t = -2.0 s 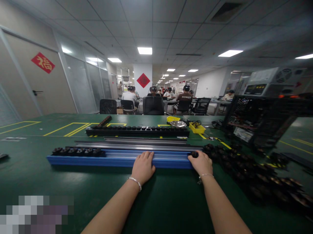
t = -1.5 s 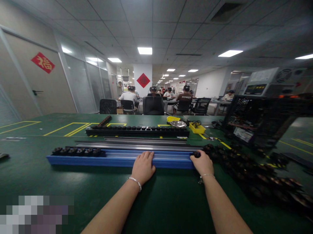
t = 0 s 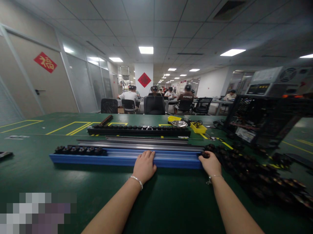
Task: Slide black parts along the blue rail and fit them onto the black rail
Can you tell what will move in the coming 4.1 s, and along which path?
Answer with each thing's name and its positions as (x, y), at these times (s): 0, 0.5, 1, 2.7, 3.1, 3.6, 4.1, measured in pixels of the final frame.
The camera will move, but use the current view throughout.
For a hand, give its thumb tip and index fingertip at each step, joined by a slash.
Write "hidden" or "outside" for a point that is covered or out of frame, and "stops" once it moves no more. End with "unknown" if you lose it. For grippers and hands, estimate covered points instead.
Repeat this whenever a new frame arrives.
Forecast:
small black plastic part: (205, 155) (207, 156) (208, 155) (249, 177) hidden hidden hidden
left hand: (155, 164)/(155, 152) (155, 164)/(155, 152) (155, 164)/(156, 152) (145, 153)/(144, 147) (117, 149)/(107, 146) (115, 151)/(107, 149) (116, 151)/(109, 150)
right hand: (200, 156)/(204, 153) (202, 156)/(206, 153) (204, 156)/(207, 154) (252, 184)/(249, 174) (194, 156)/(195, 151) (193, 158)/(193, 152) (193, 158)/(193, 153)

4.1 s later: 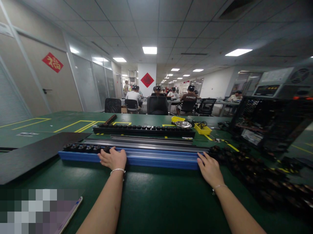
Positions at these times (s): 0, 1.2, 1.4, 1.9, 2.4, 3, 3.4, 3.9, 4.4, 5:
small black plastic part: (109, 150) (112, 150) (113, 150) (114, 150) (116, 150) (117, 150) (118, 150) (119, 150) (120, 150) (122, 150)
left hand: (121, 150)/(115, 149) (118, 150)/(107, 148) (117, 151)/(106, 149) (118, 150)/(110, 148) (119, 150)/(112, 148) (120, 150)/(114, 147) (121, 150)/(115, 147) (123, 150)/(116, 147) (123, 150)/(117, 147) (125, 150)/(119, 147)

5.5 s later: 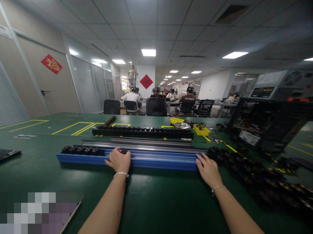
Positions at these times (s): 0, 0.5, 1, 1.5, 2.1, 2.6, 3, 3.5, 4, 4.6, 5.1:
small black plastic part: (123, 151) (124, 152) (125, 152) (126, 152) (127, 152) (128, 152) (129, 152) (130, 152) (131, 152) (133, 152) (136, 153)
left hand: (126, 152)/(120, 149) (127, 152)/(122, 149) (128, 152)/(123, 149) (129, 152)/(125, 149) (130, 152)/(126, 148) (131, 153)/(127, 148) (132, 153)/(128, 148) (132, 153)/(128, 148) (133, 153)/(129, 148) (136, 153)/(132, 149) (138, 153)/(134, 149)

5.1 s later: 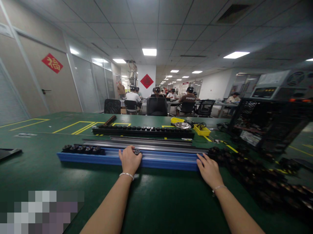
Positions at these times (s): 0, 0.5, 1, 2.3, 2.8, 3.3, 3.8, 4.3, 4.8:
small black plastic part: (136, 152) (138, 152) (139, 153) (142, 153) (144, 153) (145, 153) (145, 153) stops
left hand: (138, 153)/(135, 148) (140, 153)/(136, 149) (141, 153)/(137, 149) (145, 154)/(141, 150) (147, 154)/(143, 152) (146, 154)/(143, 150) (147, 154)/(143, 151) (149, 155)/(145, 151) (149, 156)/(146, 151)

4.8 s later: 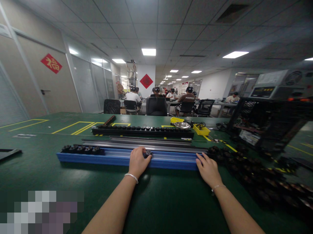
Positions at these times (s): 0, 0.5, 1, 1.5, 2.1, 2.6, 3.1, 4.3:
small black plastic part: (147, 153) (148, 153) (150, 154) (152, 154) (156, 155) (158, 155) (159, 155) (164, 155)
left hand: (148, 155)/(146, 151) (149, 155)/(145, 153) (149, 156)/(147, 152) (149, 156)/(149, 152) (152, 158)/(153, 155) (153, 159)/(155, 156) (155, 160)/(156, 155) (158, 166)/(161, 157)
right hand: (197, 160)/(196, 155) (197, 159)/(196, 155) (197, 160)/(196, 154) (197, 160)/(197, 155) (197, 160)/(196, 155) (197, 160)/(196, 155) (198, 160)/(196, 154) (175, 169)/(167, 159)

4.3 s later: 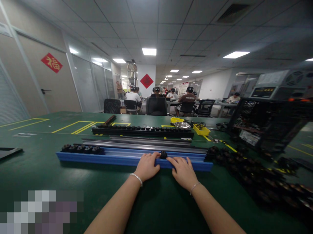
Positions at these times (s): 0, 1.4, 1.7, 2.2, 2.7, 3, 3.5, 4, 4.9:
small black plastic part: (163, 155) (166, 155) (166, 155) (167, 155) (168, 155) (168, 155) (169, 156) (171, 155) (174, 156)
right hand: (175, 168)/(167, 159) (178, 168)/(170, 159) (178, 168)/(170, 160) (178, 167)/(170, 159) (179, 167)/(171, 160) (179, 167)/(171, 160) (180, 167)/(172, 159) (182, 167)/(174, 160) (184, 167)/(176, 160)

